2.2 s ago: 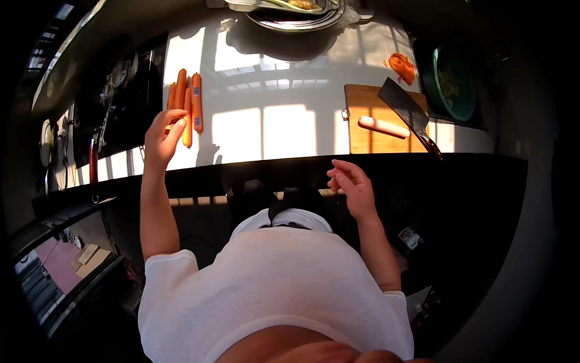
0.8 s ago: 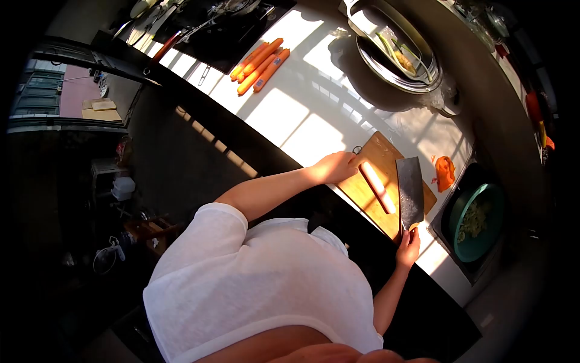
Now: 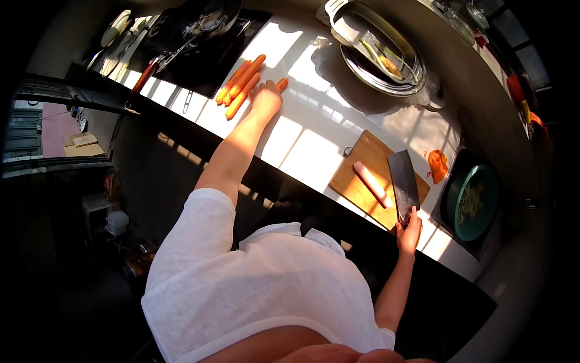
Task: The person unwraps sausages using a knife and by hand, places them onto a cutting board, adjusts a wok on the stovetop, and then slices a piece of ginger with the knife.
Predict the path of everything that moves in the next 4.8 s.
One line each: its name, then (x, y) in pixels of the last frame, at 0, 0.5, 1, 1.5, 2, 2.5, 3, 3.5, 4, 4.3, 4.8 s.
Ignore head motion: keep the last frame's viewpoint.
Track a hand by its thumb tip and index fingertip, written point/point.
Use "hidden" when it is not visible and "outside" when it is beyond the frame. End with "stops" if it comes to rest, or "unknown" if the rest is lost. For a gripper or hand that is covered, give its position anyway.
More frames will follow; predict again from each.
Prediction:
steel cleaver with dark red handle: (403, 186) (404, 187) (307, 179) (297, 166) (293, 147) (248, 138) (260, 120) (352, 106) (326, 97) (319, 96) (285, 128)
ham sausage: (275, 91) (299, 154) (299, 145) (296, 142) (305, 144) (317, 150) (314, 151) (312, 152) (312, 145) (310, 145) (340, 150)
left hand: (274, 92)/(268, 86) (311, 146)/(317, 145) (293, 166)/(300, 156) (286, 159)/(292, 153) (298, 165)/(300, 154) (295, 165)/(299, 158) (307, 167)/(309, 161) (318, 170)/(315, 162) (313, 162)/(308, 151) (312, 163)/(308, 150) (319, 167)/(322, 154)
right hand: (399, 224)/(415, 207) (401, 230)/(410, 213) (355, 238)/(354, 213) (345, 235)/(343, 204) (338, 222)/(337, 189) (317, 207)/(320, 173) (331, 202)/(329, 166) (338, 188)/(337, 156) (330, 176)/(330, 145) (331, 175)/(329, 143) (332, 182)/(330, 154)

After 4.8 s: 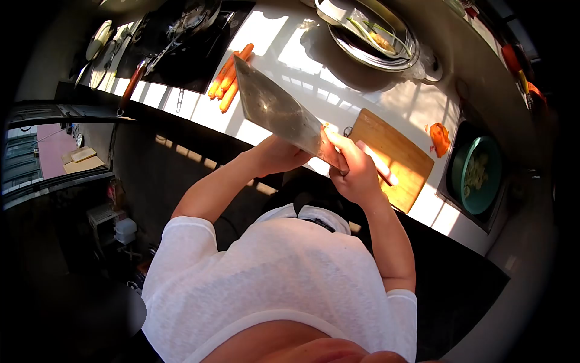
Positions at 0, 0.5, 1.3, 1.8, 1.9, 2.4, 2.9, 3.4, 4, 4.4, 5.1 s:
steel cleaver with dark red handle: (281, 113) (367, 105) (362, 100) (353, 100) (351, 100) (346, 101) (343, 98) (357, 97) (391, 148) (397, 146) (397, 146)
ham sausage: (338, 131) (358, 133) (364, 130) (364, 130) hidden hidden hidden (364, 129) (384, 160) (378, 164) (314, 145)
left hand: (320, 149)/(322, 136) (360, 140)/(358, 133) (365, 136)/(363, 129) (366, 134)/(364, 125) (366, 133)/(364, 125) (363, 136)/(361, 130) (360, 138)/(360, 134) (365, 132)/(362, 128) (388, 178)/(399, 145) (377, 175)/(395, 148) (344, 156)/(355, 134)
right hand: (335, 163)/(330, 135) (374, 154)/(374, 135) (382, 139)/(379, 134) (375, 136)/(371, 134) (375, 136)/(372, 133) (369, 138)/(368, 131) (370, 135)/(369, 131) (377, 145)/(375, 134) (410, 184)/(414, 164) (408, 169)/(404, 152) (367, 152)/(366, 144)

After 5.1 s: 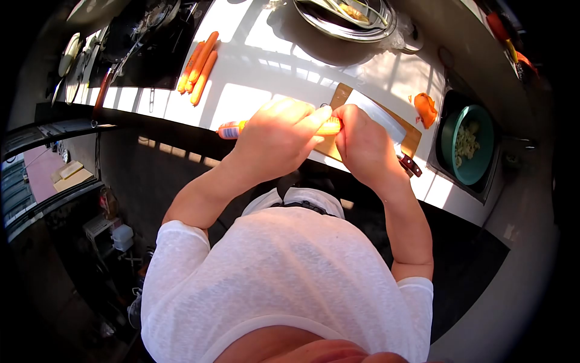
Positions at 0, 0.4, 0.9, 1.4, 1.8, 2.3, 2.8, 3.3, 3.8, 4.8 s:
ham sausage: (281, 128) (286, 124) (304, 126) (290, 122) (298, 106) (263, 91) (206, 64) (191, 83) (182, 126) (203, 117)
orange plastic sausage wrapper: hidden hidden hidden hidden hidden (273, 94) (221, 72) (195, 87) (186, 132) (201, 116)
left hand: (316, 136)/(326, 111) (307, 137)/(321, 110) (310, 140)/(323, 111) (310, 134)/(321, 107) (306, 126)/(302, 94) (232, 64)/(251, 49) (160, 50)/(175, 43) (155, 69)/(166, 48) (170, 126)/(164, 90) (222, 123)/(199, 100)
right hand: (342, 130)/(341, 121) (336, 124)/(338, 116) (345, 130)/(337, 121) (336, 122)/(338, 119) (323, 117)/(314, 120) (302, 111)/(299, 117) (347, 141)/(338, 141) (335, 113)/(328, 97) (204, 114)/(196, 106) (209, 135)/(222, 123)

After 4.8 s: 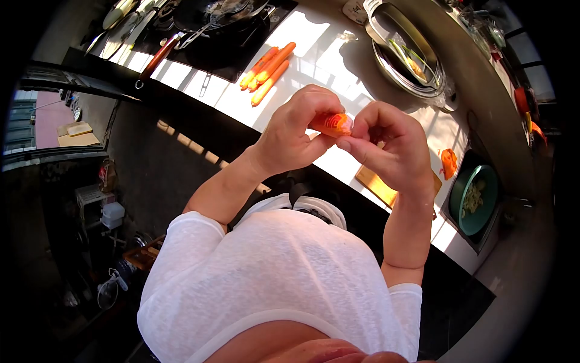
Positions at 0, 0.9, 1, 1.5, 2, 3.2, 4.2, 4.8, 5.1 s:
ham sausage: (330, 123) (337, 133) (331, 141) (335, 138) (340, 135) (415, 154) (404, 172) (405, 162) (405, 162)
orange plastic sausage wrapper: (333, 123) (339, 128) (340, 130) (339, 147) (350, 169) (499, 163) (442, 162) (448, 177) (448, 177)
left hand: (341, 135)/(339, 108) (338, 136)/(345, 113) (338, 133)/(352, 119) (337, 136)/(347, 122) (338, 100)/(355, 98) (423, 167)/(424, 158) (399, 177)/(407, 163) (327, 149)/(330, 137) (361, 159)/(364, 148)
right hand: (343, 142)/(357, 137) (355, 127)/(361, 118) (362, 122)/(365, 112) (366, 159)/(364, 155) (376, 201)/(375, 201) (505, 199)/(508, 195) (437, 179)/(436, 171) (412, 70)/(414, 64) (414, 68)/(418, 58)

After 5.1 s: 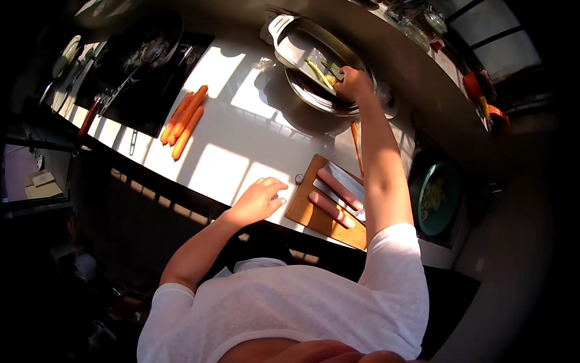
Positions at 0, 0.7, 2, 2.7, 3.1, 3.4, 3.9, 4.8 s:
steel cleaver with dark red handle: (348, 187) (348, 187) (392, 186) (347, 240) (355, 235) (355, 237) (357, 231) (366, 237)
ham sausage: (340, 189) (340, 189) (336, 203) (333, 193) stops
piece of ginger: (333, 81) (350, 115) (349, 199) (324, 233) (332, 231) stops
left hand: (282, 201)/(285, 187) (306, 174)/(296, 152) (341, 203)/(347, 190) (319, 236)/(322, 224) (327, 232)/(328, 223) (329, 234)/(332, 227) (334, 226)/(326, 223) (325, 227)/(323, 217)
right hand: (337, 84)/(342, 71) (358, 110)/(346, 100) (411, 232)/(417, 215) (377, 264)/(374, 254) (384, 261)/(380, 251) (382, 262)/(380, 251) (385, 259)/(383, 249) (387, 262)/(384, 252)

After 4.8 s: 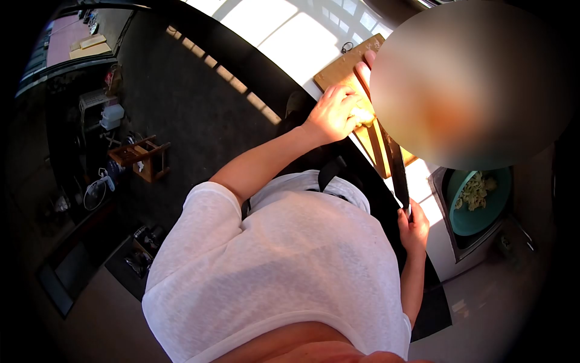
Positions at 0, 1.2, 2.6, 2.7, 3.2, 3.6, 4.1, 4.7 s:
steel cleaver with dark red handle: (396, 168) (374, 138) (371, 136) (372, 136) (366, 125) (367, 128) (364, 123) (351, 113)
left hand: (355, 114)/(359, 98) (357, 122)/(357, 120) (358, 120)/(363, 115) (357, 120)/(361, 117) (356, 121)/(356, 120) (353, 119)/(358, 112) (352, 122)/(356, 114) (352, 122)/(350, 118)
right hand: (402, 212)/(406, 198) (396, 191)/(401, 169) (400, 190)/(400, 168) (398, 185)/(400, 163) (392, 174)/(394, 153) (394, 179)/(397, 159) (389, 170)/(390, 152) (379, 153)/(379, 139)

